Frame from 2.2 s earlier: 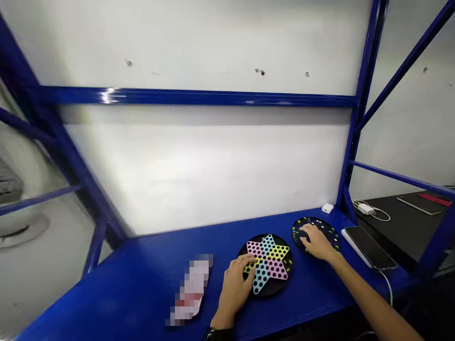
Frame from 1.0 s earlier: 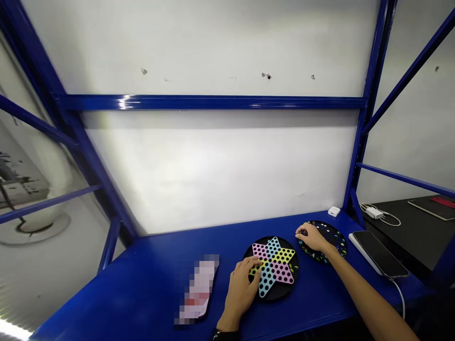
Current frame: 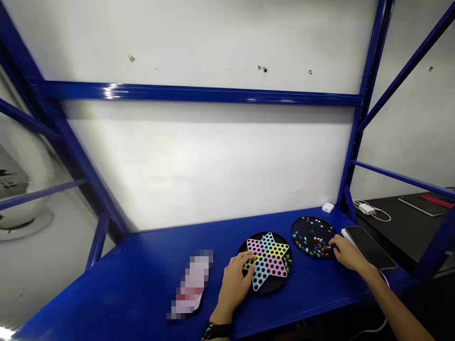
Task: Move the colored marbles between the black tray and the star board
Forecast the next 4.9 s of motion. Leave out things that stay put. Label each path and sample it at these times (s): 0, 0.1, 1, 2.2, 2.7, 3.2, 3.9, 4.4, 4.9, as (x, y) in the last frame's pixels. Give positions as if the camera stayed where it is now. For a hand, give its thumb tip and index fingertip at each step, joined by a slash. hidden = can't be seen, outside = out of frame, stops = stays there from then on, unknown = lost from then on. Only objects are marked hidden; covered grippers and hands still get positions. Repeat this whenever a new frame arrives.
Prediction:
right hand: (337, 249)/(329, 245) (336, 249)/(329, 245) (290, 260)/(287, 264) (320, 247)/(322, 249) (326, 238)/(326, 246) (324, 242)/(323, 248) (323, 246)/(322, 251) (318, 218)/(316, 226) (294, 238)/(292, 236)

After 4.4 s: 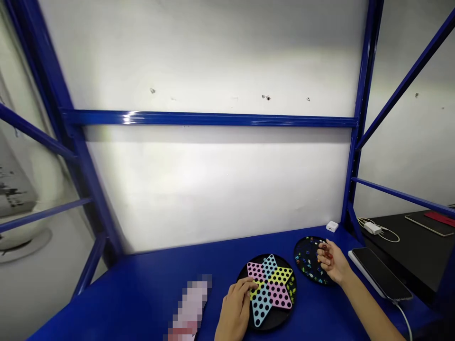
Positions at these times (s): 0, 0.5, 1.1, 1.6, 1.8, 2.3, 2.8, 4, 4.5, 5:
right hand: (324, 239)/(323, 248) (299, 261)/(298, 259) (313, 241)/(312, 245) (312, 237)/(314, 240) (308, 238)/(311, 241) (310, 231)/(309, 240) (298, 259)/(299, 264) (303, 266)/(302, 269) (290, 254)/(290, 261) (277, 260)/(277, 256)

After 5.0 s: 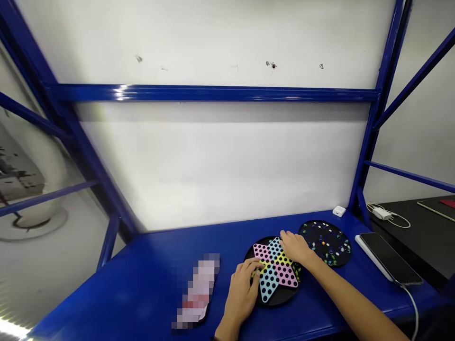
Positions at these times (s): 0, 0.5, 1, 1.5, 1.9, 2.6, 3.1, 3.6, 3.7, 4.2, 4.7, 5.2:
right hand: (282, 241)/(282, 237) (279, 234)/(281, 237) (276, 257)/(278, 241) (340, 238)/(336, 232) (345, 237)/(341, 236) (339, 235)/(341, 237) (341, 226)/(348, 234) (348, 252)/(347, 250) (348, 252)/(348, 250) (344, 229)/(347, 241) (333, 261)/(331, 261) (340, 230)/(338, 240)

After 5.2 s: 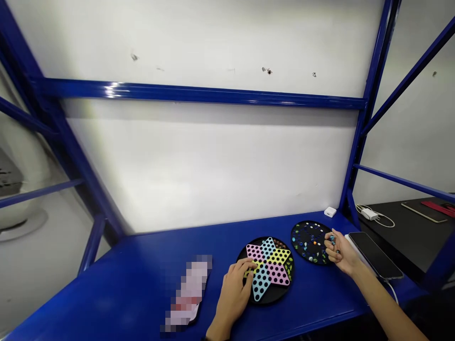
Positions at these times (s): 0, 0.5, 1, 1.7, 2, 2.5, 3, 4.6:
light blue marbles: (333, 242) hidden hidden hidden hidden (277, 286) hidden hidden
left hand: (252, 271)/(258, 268) (252, 271)/(258, 269) (250, 268)/(258, 268) (249, 269)/(258, 270) (249, 270)/(258, 269) (250, 269)/(258, 269) (246, 285)/(258, 281) unknown
right hand: (330, 229)/(328, 239) (305, 244)/(307, 247) (308, 248)/(306, 247) (295, 238)/(295, 240) (299, 240)/(298, 241) (274, 272)/(270, 274) (273, 281)/(266, 275) (260, 295)/(262, 295)

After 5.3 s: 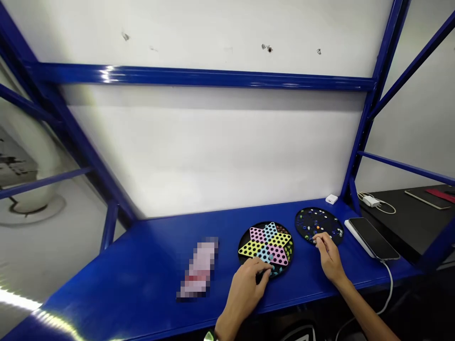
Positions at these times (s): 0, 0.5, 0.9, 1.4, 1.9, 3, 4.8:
left hand: (268, 269)/(273, 269) (283, 249)/(285, 236) (286, 256)/(292, 249) (282, 254)/(284, 255) (269, 269)/(271, 269) (267, 267)/(268, 272) (265, 266)/(267, 272)
right hand: (319, 237)/(314, 240) (324, 236)/(322, 236) (324, 236)/(323, 235) (324, 236)/(323, 235) (321, 234)/(318, 232) (320, 216)/(321, 220) unknown

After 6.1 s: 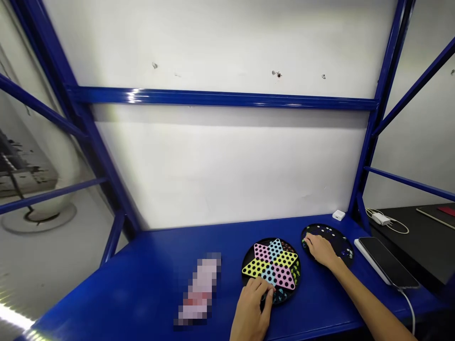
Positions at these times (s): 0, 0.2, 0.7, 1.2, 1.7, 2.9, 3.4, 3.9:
dark blue marbles: hidden hidden hidden hidden (318, 242) hidden (252, 288) (252, 288)
left hand: (272, 287)/(275, 295) (272, 287)/(275, 295) (270, 288)/(274, 294) (261, 284)/(267, 288) (261, 284)/(265, 287) (236, 287)/(236, 280) (242, 282)/(240, 276) (244, 281)/(241, 275)
right hand: (306, 237)/(307, 243) (305, 243)/(305, 244) (310, 248)/(308, 242) (309, 245)/(309, 250) (314, 225)/(312, 235) (245, 315)/(241, 285) (318, 264)/(315, 251) (329, 258)/(325, 252)

